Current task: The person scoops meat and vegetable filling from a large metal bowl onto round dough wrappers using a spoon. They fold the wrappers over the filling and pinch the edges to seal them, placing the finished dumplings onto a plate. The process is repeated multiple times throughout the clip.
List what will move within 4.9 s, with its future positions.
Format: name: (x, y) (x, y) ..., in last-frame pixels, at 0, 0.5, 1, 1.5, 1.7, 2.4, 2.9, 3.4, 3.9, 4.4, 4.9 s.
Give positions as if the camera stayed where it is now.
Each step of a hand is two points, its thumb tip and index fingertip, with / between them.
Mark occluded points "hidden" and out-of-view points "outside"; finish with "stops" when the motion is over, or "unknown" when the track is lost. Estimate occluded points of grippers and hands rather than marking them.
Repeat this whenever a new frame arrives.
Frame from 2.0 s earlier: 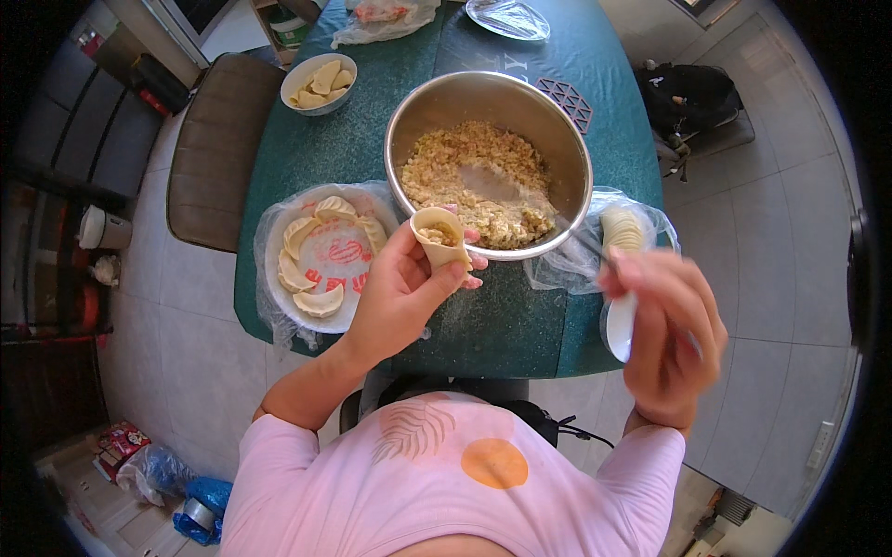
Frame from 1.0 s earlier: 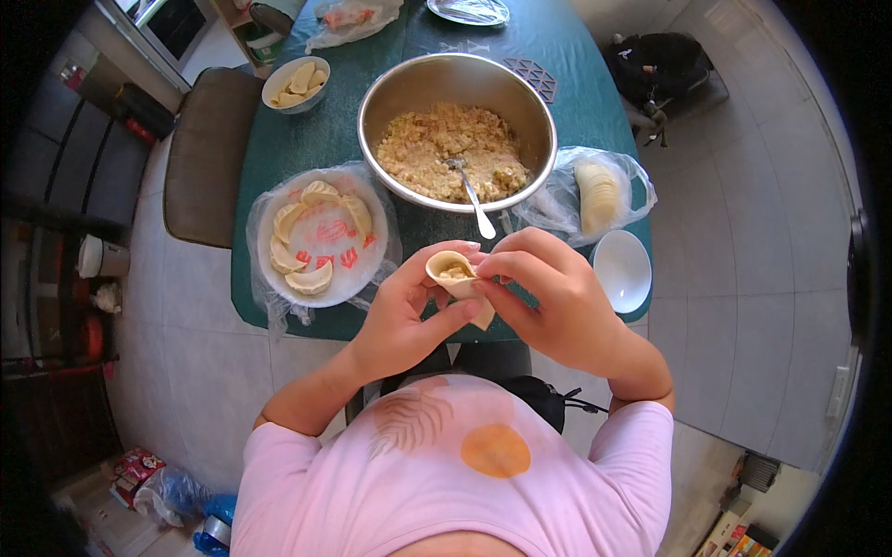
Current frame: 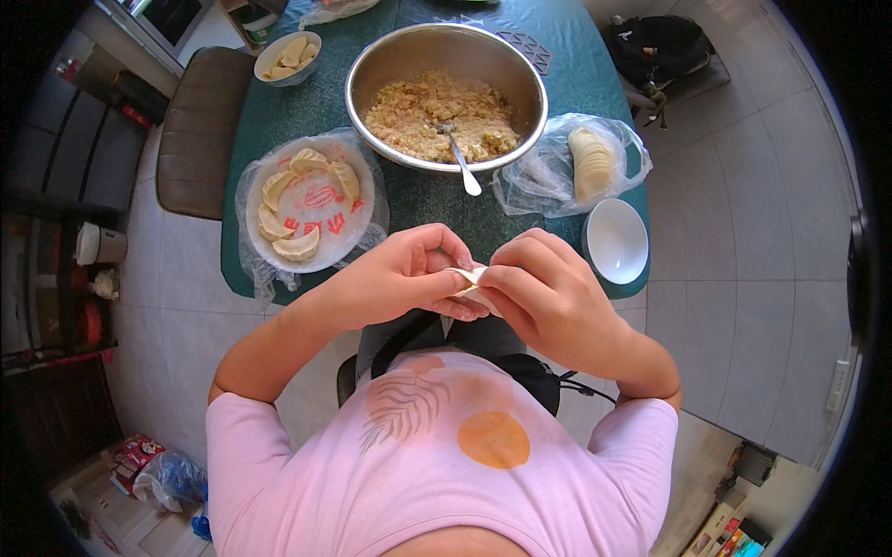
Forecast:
filled dumpling: (472, 285) (480, 289) (482, 284) (479, 273) (480, 275) (478, 279) (479, 280) (474, 279) (429, 261) (371, 275) (315, 199)
left hand: (466, 272)/(467, 269) (468, 270)/(472, 262) (470, 280)/(476, 255) (469, 278)/(461, 238) (470, 280)/(464, 243) (467, 282)/(448, 249) (469, 280)/(465, 248) (465, 280)/(453, 242) (413, 260)/(397, 244) (351, 272)/(352, 256) (265, 282)/(253, 262)
right hand: (491, 300)/(492, 280) (492, 296)/(487, 263) (491, 285)/(495, 264) (499, 275)/(500, 255) (496, 277)/(493, 255) (491, 275)/(496, 248) (497, 272)/(494, 252) (485, 273)/(478, 246) (442, 280)/(443, 222) (371, 278)/(374, 252) (304, 190)/(312, 192)

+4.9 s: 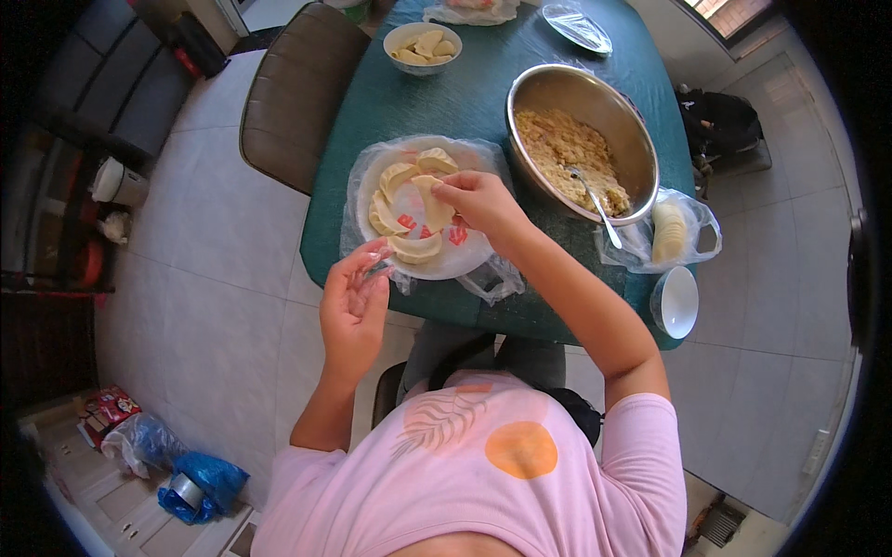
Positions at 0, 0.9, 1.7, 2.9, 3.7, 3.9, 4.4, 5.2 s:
filled dumpling: (435, 203) (461, 228) (464, 236) stops
left hand: (381, 280)/(375, 255) (456, 258)/(451, 219) (457, 256)/(453, 242) (439, 256)/(442, 244) (443, 248)/(440, 243) (445, 248)/(443, 244) (447, 249)/(445, 244) (452, 261)/(448, 250)
right hand: (429, 191)/(429, 195) (466, 217)/(476, 218) (475, 249)/(467, 236) (624, 290)/(622, 282) (640, 318)/(627, 299) (539, 304)/(519, 279) (489, 264)/(465, 248) (473, 251)/(471, 245)

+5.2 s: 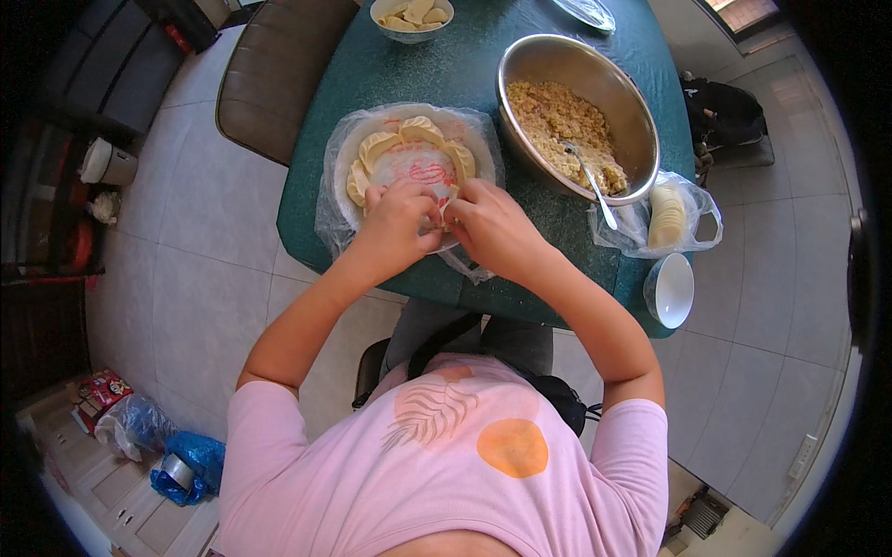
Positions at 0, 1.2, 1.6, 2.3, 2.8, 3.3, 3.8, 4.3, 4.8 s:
stack of round dough wrappers: (668, 217) (668, 217) (668, 217) (668, 217) (658, 217) (650, 210) (658, 215) stops
clear plastic wrapper bag: (645, 220) (645, 220) (645, 220) (655, 200) (650, 191) (634, 182) (648, 196) (639, 184) (644, 189)
left hand: (435, 236)/(431, 225) (424, 237)/(421, 221) (433, 223)/(429, 203) (651, 235)/(666, 227) (653, 242)/(652, 205) (641, 229)/(644, 189) (636, 249)/(634, 245) (622, 199)/(626, 181) (626, 226)/(624, 215)
right hand: (458, 226)/(457, 219) (615, 310)/(618, 293) (665, 240)/(663, 231) (682, 234)/(678, 226) (681, 226)/(681, 212) (658, 218)/(657, 201) (678, 226)/(679, 218) (655, 218)/(656, 211) (659, 222)/(659, 217)

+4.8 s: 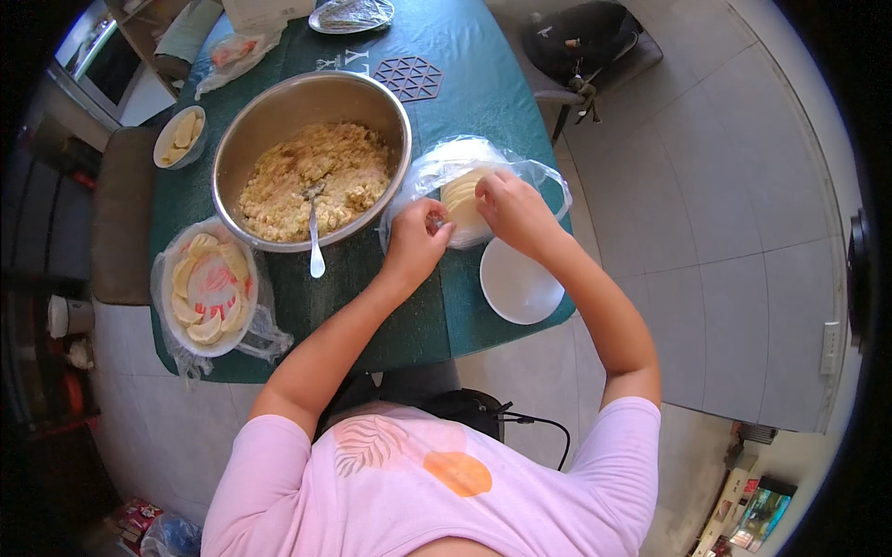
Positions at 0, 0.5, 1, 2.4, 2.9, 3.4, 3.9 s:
left hand: (451, 225)/(443, 215) (452, 234)/(451, 215) (457, 220)/(473, 197) (469, 203)/(471, 196) (470, 209)/(469, 202) (444, 215)/(447, 201) (459, 210)/(453, 220)
right hand: (485, 203)/(483, 196) (496, 211)/(495, 208) (491, 207)/(493, 198) (547, 282)/(540, 270) (550, 240)/(550, 223) (467, 220)/(458, 212) (474, 233)/(467, 225)

